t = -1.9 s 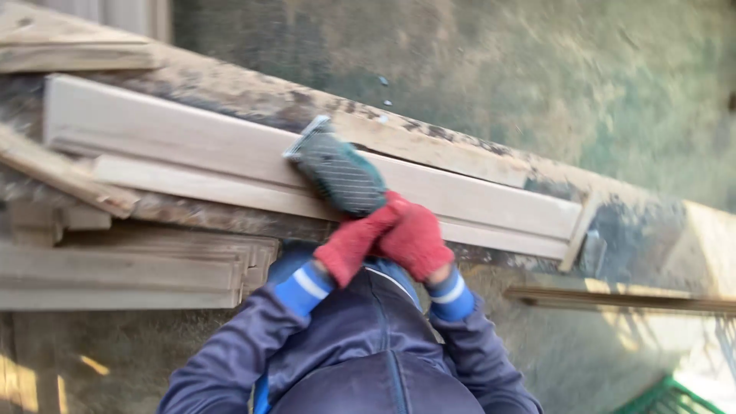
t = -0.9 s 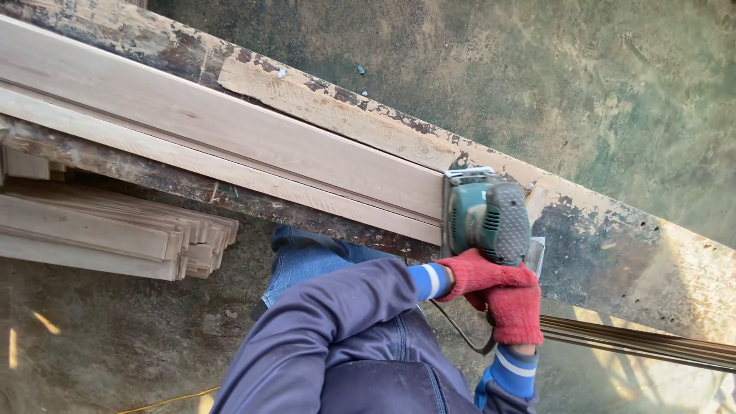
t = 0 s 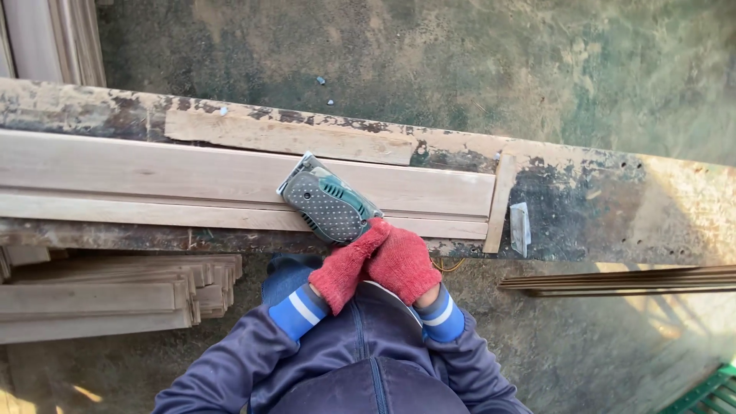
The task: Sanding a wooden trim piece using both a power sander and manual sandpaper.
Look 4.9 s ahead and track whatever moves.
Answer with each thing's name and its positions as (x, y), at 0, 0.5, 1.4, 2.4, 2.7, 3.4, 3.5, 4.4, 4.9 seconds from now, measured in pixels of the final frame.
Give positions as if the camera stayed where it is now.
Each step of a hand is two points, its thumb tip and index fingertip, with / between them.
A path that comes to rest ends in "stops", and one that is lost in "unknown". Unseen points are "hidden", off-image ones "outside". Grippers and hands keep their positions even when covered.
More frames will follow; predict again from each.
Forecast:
teal power sander: (327, 202) (473, 198) (467, 193) (379, 197) (287, 198) (348, 196) (375, 196) (361, 217) (224, 194)
left hand: (384, 231)/(390, 225) (554, 242)/(518, 242) (534, 262)/(507, 253) (436, 232)/(444, 235) (343, 213)/(366, 218) (411, 224)/(416, 230) (444, 227)/(440, 240) (417, 254)/(431, 259) (280, 199)/(295, 202)
right hand: (369, 239)/(375, 239) (447, 254)/(446, 231) (481, 283)/(480, 265) (416, 249)/(428, 228) (342, 240)/(351, 217) (378, 252)/(391, 228) (405, 252)/(415, 228) (424, 254)/(415, 231) (277, 218)/(287, 206)

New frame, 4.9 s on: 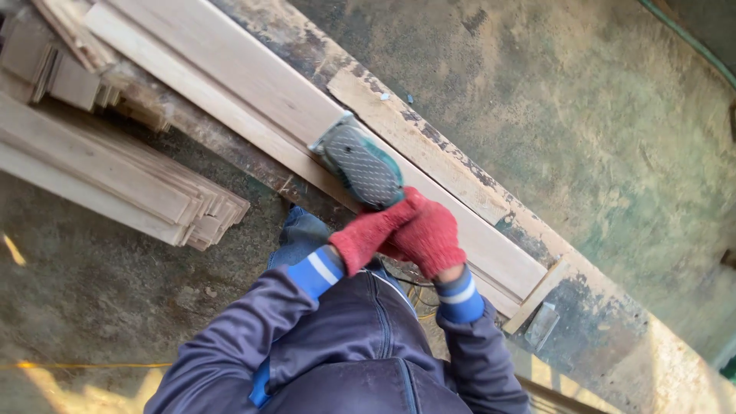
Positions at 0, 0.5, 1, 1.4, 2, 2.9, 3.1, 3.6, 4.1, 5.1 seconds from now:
teal power sander: (360, 164) (425, 201) (538, 275) (552, 284) (436, 214) outside outside outside (281, 89) (499, 258)
left hand: (422, 200)/(407, 203) (489, 248)/(472, 263) (580, 339)/(544, 338) (489, 281)/(473, 285) (307, 195)/(314, 193) (125, 72)/(121, 92) (119, 74)/(120, 96) (111, 63)/(110, 85) (142, 86)/(141, 102) (351, 211)/(345, 165)
right hand: (396, 210)/(402, 203) (453, 253)/(457, 237) (531, 320)/(541, 317) (533, 320)/(554, 327) (441, 273)/(454, 255) (125, 23)/(169, 8) outside (101, 24)/(146, 10) (268, 147)/(312, 142) (479, 298)/(500, 301)

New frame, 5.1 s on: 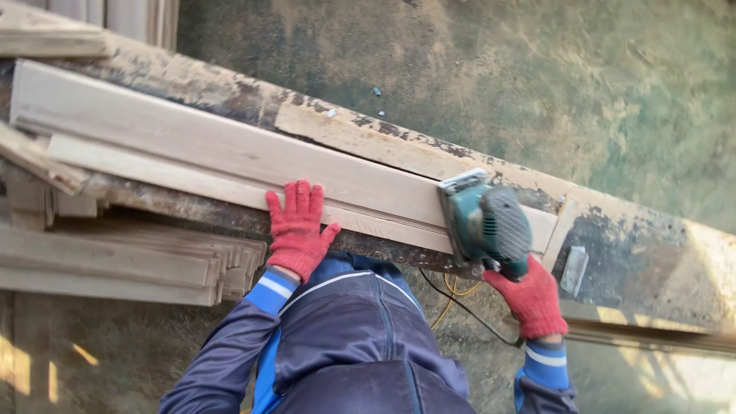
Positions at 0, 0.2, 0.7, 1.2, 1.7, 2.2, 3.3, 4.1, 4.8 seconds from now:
teal power sander: (489, 225) (438, 217) (448, 227) (565, 240) (510, 233) (490, 236) (623, 230) (670, 276) (668, 276)
folded gray sandpaper: (574, 270) (574, 270) (574, 270) (574, 270) (574, 270) (574, 270) (574, 270) (574, 270) (592, 255)
left hand: (338, 228)/(317, 188) (338, 234)/(318, 190) (342, 231)/(318, 187) (344, 234)/(317, 189) (342, 232)/(315, 187) (341, 231)/(315, 185) (339, 232)/(313, 187) (337, 230)/(317, 189) (314, 186)/(292, 165)
right hand: (481, 270)/(504, 266) (447, 265)/(470, 257) (465, 279)/(482, 266) (559, 279)/(579, 283) (515, 280)/(538, 278) (507, 283)/(523, 278) (620, 270)/(634, 271) (668, 304)/(678, 310) (571, 256)/(584, 252)

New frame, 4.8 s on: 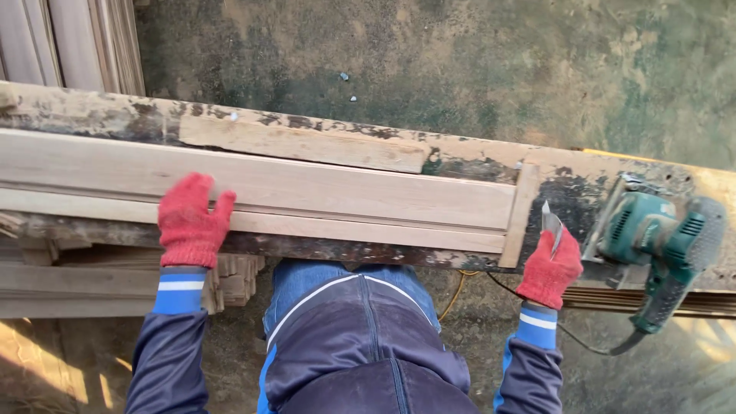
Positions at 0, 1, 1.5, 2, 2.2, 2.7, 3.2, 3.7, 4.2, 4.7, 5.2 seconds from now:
folded gray sandpaper: (552, 227) (466, 204) (503, 199) (422, 172) (475, 181) (433, 178) (498, 190) (496, 189) (482, 189) (420, 182) (367, 189)
left hand: (233, 198)/(209, 180) (231, 149)/(205, 109) (229, 149)/(203, 108) (229, 149)/(203, 111) stops
right hand: (535, 229)/(550, 223) (454, 208)/(488, 202) (468, 198)/(506, 199) (392, 186)/(434, 169) (452, 191)/(486, 173) (414, 194)/(445, 172) (463, 191)/(499, 182) (460, 195)/(493, 181) (434, 196)/(475, 182) (389, 198)/(424, 177) (343, 210)/(376, 180)

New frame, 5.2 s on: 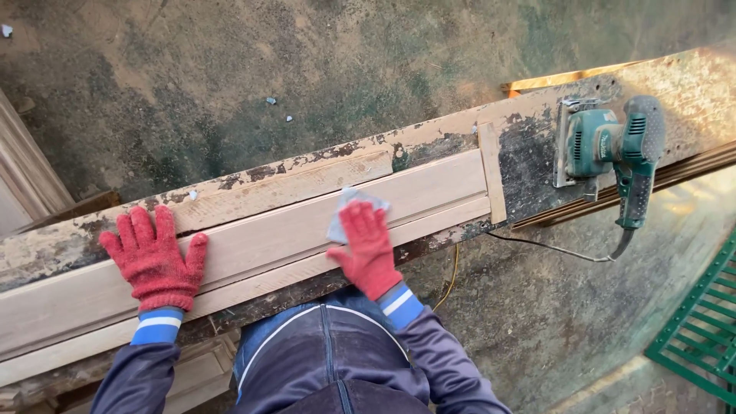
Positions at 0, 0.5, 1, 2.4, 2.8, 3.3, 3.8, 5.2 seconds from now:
folded gray sandpaper: (355, 213) (449, 170) (423, 187) (413, 214) (405, 197) (356, 205) (324, 212) (358, 220)
right hand: (341, 241)/(360, 200) (444, 166)/(466, 144) (412, 192)/(430, 164) (386, 224)/(400, 197) (366, 226)/(379, 193) (319, 247)/(330, 208) (305, 250)/(311, 212) (338, 252)/(350, 212)

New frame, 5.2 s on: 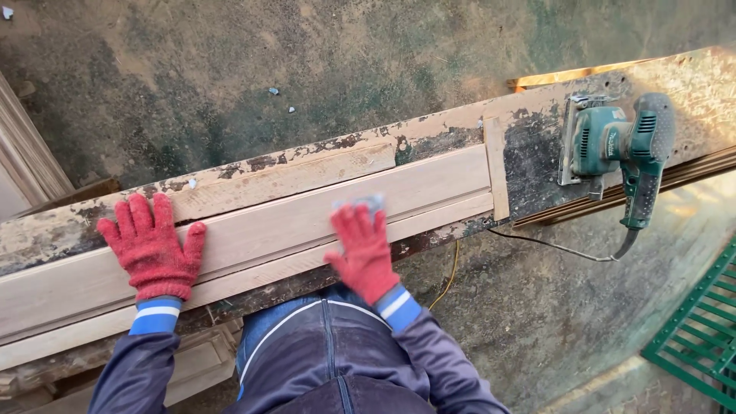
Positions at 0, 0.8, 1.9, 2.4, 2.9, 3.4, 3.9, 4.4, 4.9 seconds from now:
folded gray sandpaper: (361, 210) (459, 201) (443, 184) (261, 230) (178, 249) (229, 246) (195, 262) (164, 243) (213, 227)
left hand: (204, 226)/(159, 198) (204, 223)/(159, 196) (203, 226)/(158, 196) (197, 226)/(144, 199) (11, 282)/outside (5, 279)/outside stops
right hand: (340, 242)/(353, 202) (414, 216)/(441, 188) (410, 212)/(425, 184) (253, 268)/(243, 243) (146, 292)/(154, 249) (193, 277)/(212, 240) (165, 303)/(181, 263) (138, 289)/(147, 246) (179, 265)/(200, 226)

